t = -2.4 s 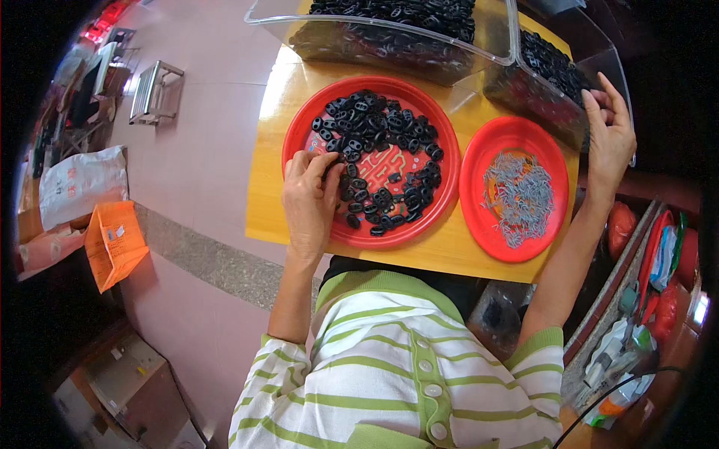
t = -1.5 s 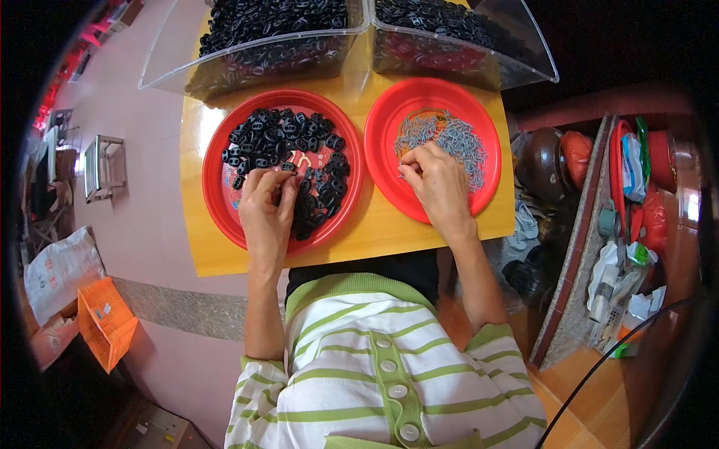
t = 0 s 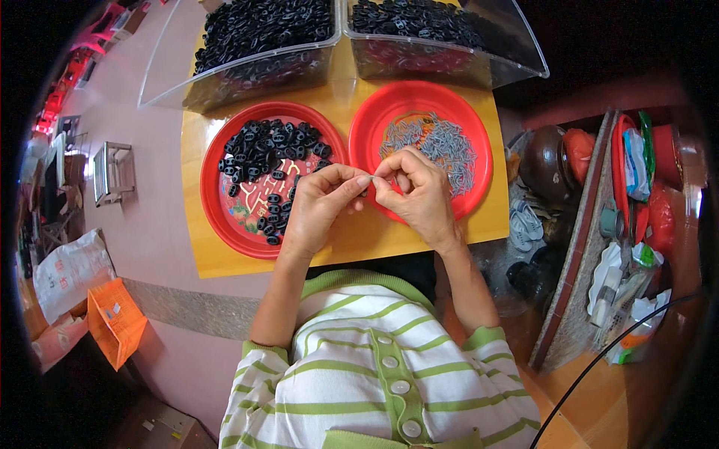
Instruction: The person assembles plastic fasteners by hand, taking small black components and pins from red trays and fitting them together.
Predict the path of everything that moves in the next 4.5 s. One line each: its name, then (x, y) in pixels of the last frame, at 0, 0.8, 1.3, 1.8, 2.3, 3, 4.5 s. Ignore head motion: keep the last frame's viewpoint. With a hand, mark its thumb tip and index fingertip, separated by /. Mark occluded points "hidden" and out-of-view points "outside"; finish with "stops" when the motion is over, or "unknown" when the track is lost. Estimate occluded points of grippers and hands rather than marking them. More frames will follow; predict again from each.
black plastic fastener half: hidden (333, 185) (321, 172) (310, 186) (317, 191) (307, 204) (282, 202)
small grey metal pin: (372, 176) (337, 167) (329, 169) (317, 183) (322, 189) (311, 203) hidden
left hand: (364, 178)/(367, 182) (326, 171)/(334, 171) (313, 177)/(319, 163) (305, 189)/(314, 182) (310, 193)/(320, 188) (302, 206)/(310, 202) (278, 206)/(287, 198)
right hand: (378, 180)/(387, 178) (345, 169)/(346, 159) (340, 169)/(339, 163) (327, 180)/(326, 178) (333, 188)/(329, 185) (318, 204)/(317, 201) (310, 190)/(303, 177)

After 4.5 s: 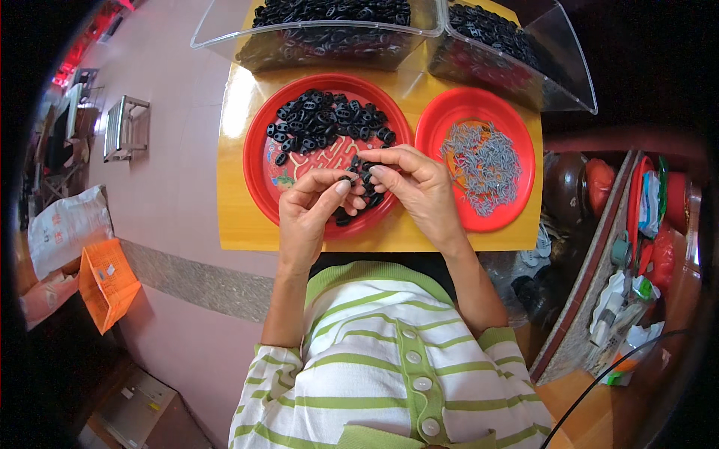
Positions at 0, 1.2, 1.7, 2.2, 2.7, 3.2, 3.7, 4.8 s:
black plastic fastener half: (345, 180) (360, 180) (367, 178) (366, 175) (370, 177) (371, 195) (382, 218) hidden
black oval plastic fastener cover: (368, 167) (375, 176) (375, 176) (369, 174) (371, 177) (372, 195) (383, 218) hidden
left hand: (341, 184)/(350, 177) (358, 184)/(363, 178) (363, 186)/(370, 174) (354, 177)/(365, 172) (350, 174)/(355, 157) (361, 203)/(364, 184) (379, 231)/(377, 207) (309, 123)/(292, 98)
right hand: (377, 173)/(371, 158) (387, 181)/(379, 166) (386, 182)/(379, 168) (375, 187)/(375, 163) (374, 191)/(381, 170) (371, 209)/(379, 190) (382, 232)/(387, 210) (535, 52)/(538, 41)

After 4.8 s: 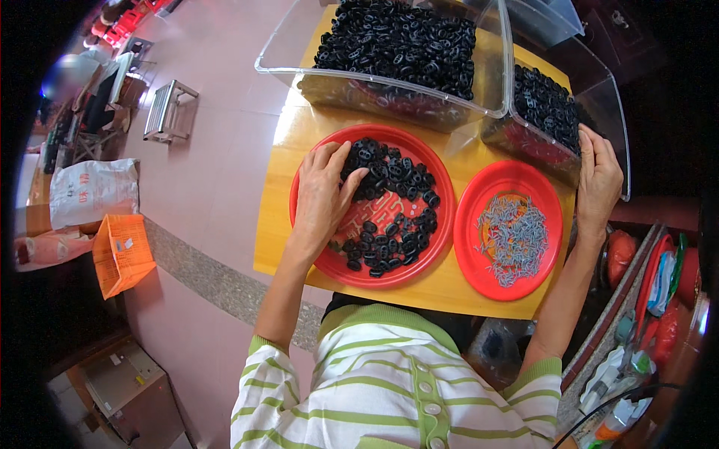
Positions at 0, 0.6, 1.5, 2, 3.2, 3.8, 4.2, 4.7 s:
pile of black plastic components: (384, 168) (383, 169) (386, 208) (384, 226) (391, 203) stops
black plastic fastener half: hidden hidden hidden hidden hidden hidden (384, 186) (403, 264)
left hand: (361, 171)/(348, 143) (371, 169)/(352, 140) (338, 172)/(340, 145) (367, 195)/(373, 180) (370, 233)/(374, 207) (380, 194)/(389, 186) (380, 197)/(392, 176) (401, 266)/(408, 258)
right hand: (583, 136)/(588, 124) (410, 191)/(422, 162) (387, 177)/(396, 148) (388, 181)/(390, 175) (394, 258)/(405, 226) (444, 271)/(454, 255) (464, 270)/(467, 259) (488, 252)/(491, 247)

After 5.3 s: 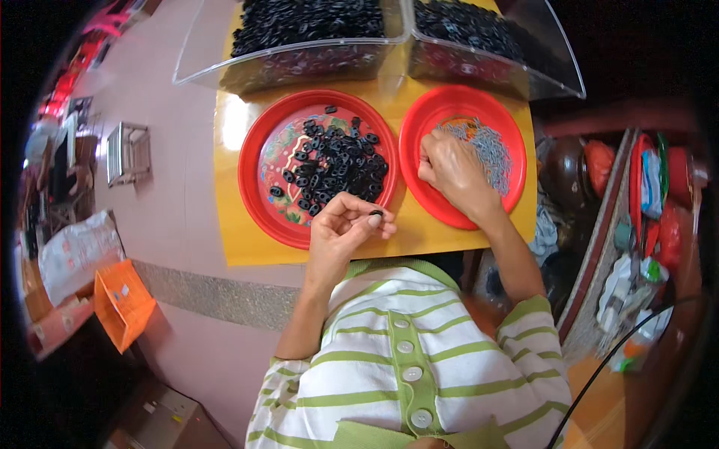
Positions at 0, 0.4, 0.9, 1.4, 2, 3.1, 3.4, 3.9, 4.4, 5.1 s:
black plastic fastener half: (376, 213) (383, 211) (377, 214) (358, 210) (351, 207) (306, 231) (306, 243) (302, 210) (338, 196) (349, 191)
small grey metal pin: hidden (423, 175) (390, 197) (367, 205) (356, 205) (312, 230) (313, 242) hidden hidden hidden
black oval plastic fastener cover: (276, 192) (276, 192) (276, 192) (276, 192) (276, 192) (276, 192) (274, 192) (323, 184) (350, 185) (351, 188)
left hand: (374, 216)/(374, 209) (384, 210)/(388, 201) (369, 217)/(383, 204) (351, 213)/(362, 206) (346, 210)/(353, 202) (297, 237)/(301, 224) (299, 249)/(301, 236) (298, 216)/(303, 205) (333, 201)/(335, 192) (342, 201)/(346, 188)
right hand: (426, 160)/(431, 154) (428, 174)/(425, 171) (398, 199)/(395, 192) (377, 203)/(369, 195) (367, 204)/(363, 200) (306, 190)/(304, 184) (283, 196)/(286, 188) (328, 185)/(327, 176) (361, 187)/(357, 177) (362, 195)/(357, 185)

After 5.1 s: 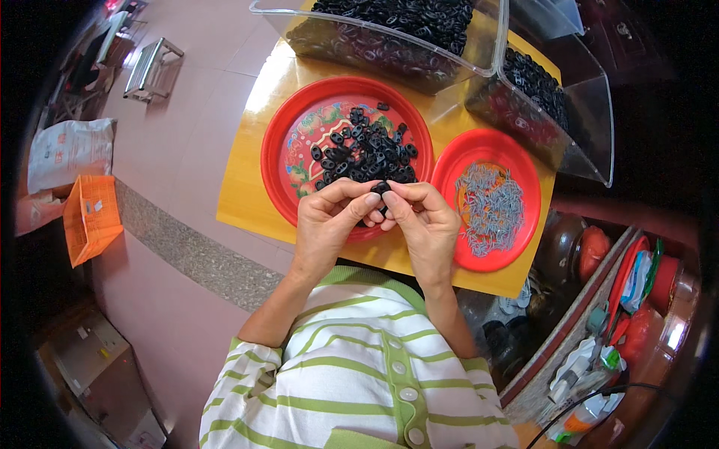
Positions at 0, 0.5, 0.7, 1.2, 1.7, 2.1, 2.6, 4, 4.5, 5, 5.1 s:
black plastic fastener half: (380, 190) (369, 188) (370, 193) (382, 205) (382, 203) (579, 105) hidden hidden hidden hidden hidden
black oval plastic fastener cover: (383, 187) (370, 188) (372, 192) (383, 205) (383, 202) (580, 105) hidden hidden hidden hidden hidden
left hand: (369, 196)/(377, 185) (351, 187)/(362, 190) (353, 189)/(367, 185) (371, 207)/(381, 192) (369, 201)/(378, 191) (349, 138)/(347, 121) (346, 136)/(345, 126) (448, 218)/(447, 209) (447, 207)/(443, 206) stops
right hand: (391, 199)/(390, 186) (368, 207)/(381, 178) (370, 207)/(382, 184) (377, 220)/(385, 203) (377, 213)/(384, 203) (567, 109)/(583, 98) (469, 200)/(473, 199) (468, 214)/(462, 210) (462, 215)/(465, 213) stops

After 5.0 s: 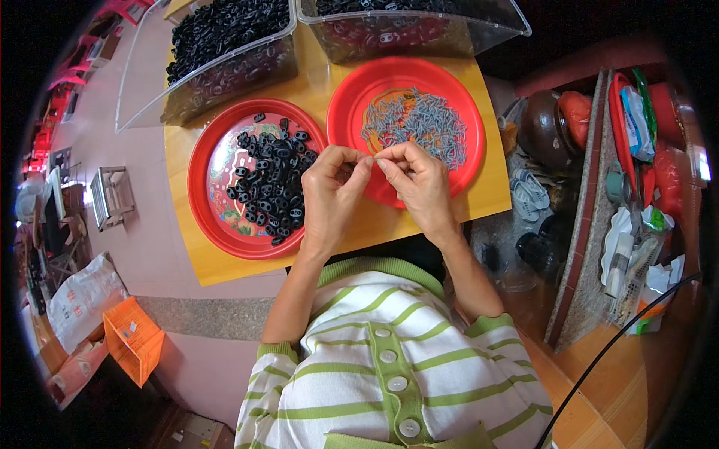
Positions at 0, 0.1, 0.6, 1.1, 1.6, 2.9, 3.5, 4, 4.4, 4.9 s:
black plastic fastener half: hidden hidden hidden (340, 183) (322, 185) (301, 194) (313, 200) (321, 200) (313, 195) (311, 199)
small grey metal pin: (374, 158) (375, 158) (381, 161) (367, 178) (348, 184) (324, 183) (318, 196) (325, 197) (317, 195) (317, 198)
left hand: (368, 163)/(362, 163) (368, 160)/(362, 164) (362, 163)/(355, 154) (330, 186)/(336, 177) (315, 189)/(321, 174) (301, 198)/(308, 186) (304, 204)/(317, 192) (313, 204)/(325, 194) (306, 198)/(318, 192) (305, 201)/(318, 194)
right hand: (383, 164)/(386, 160) (383, 165)/(385, 160) (389, 161)/(389, 158) (376, 178)/(374, 174) (355, 190)/(358, 183) (338, 182)/(336, 174) (330, 193)/(328, 189) (336, 195)/(335, 191) (328, 192)/(325, 187) (308, 138)/(304, 127)

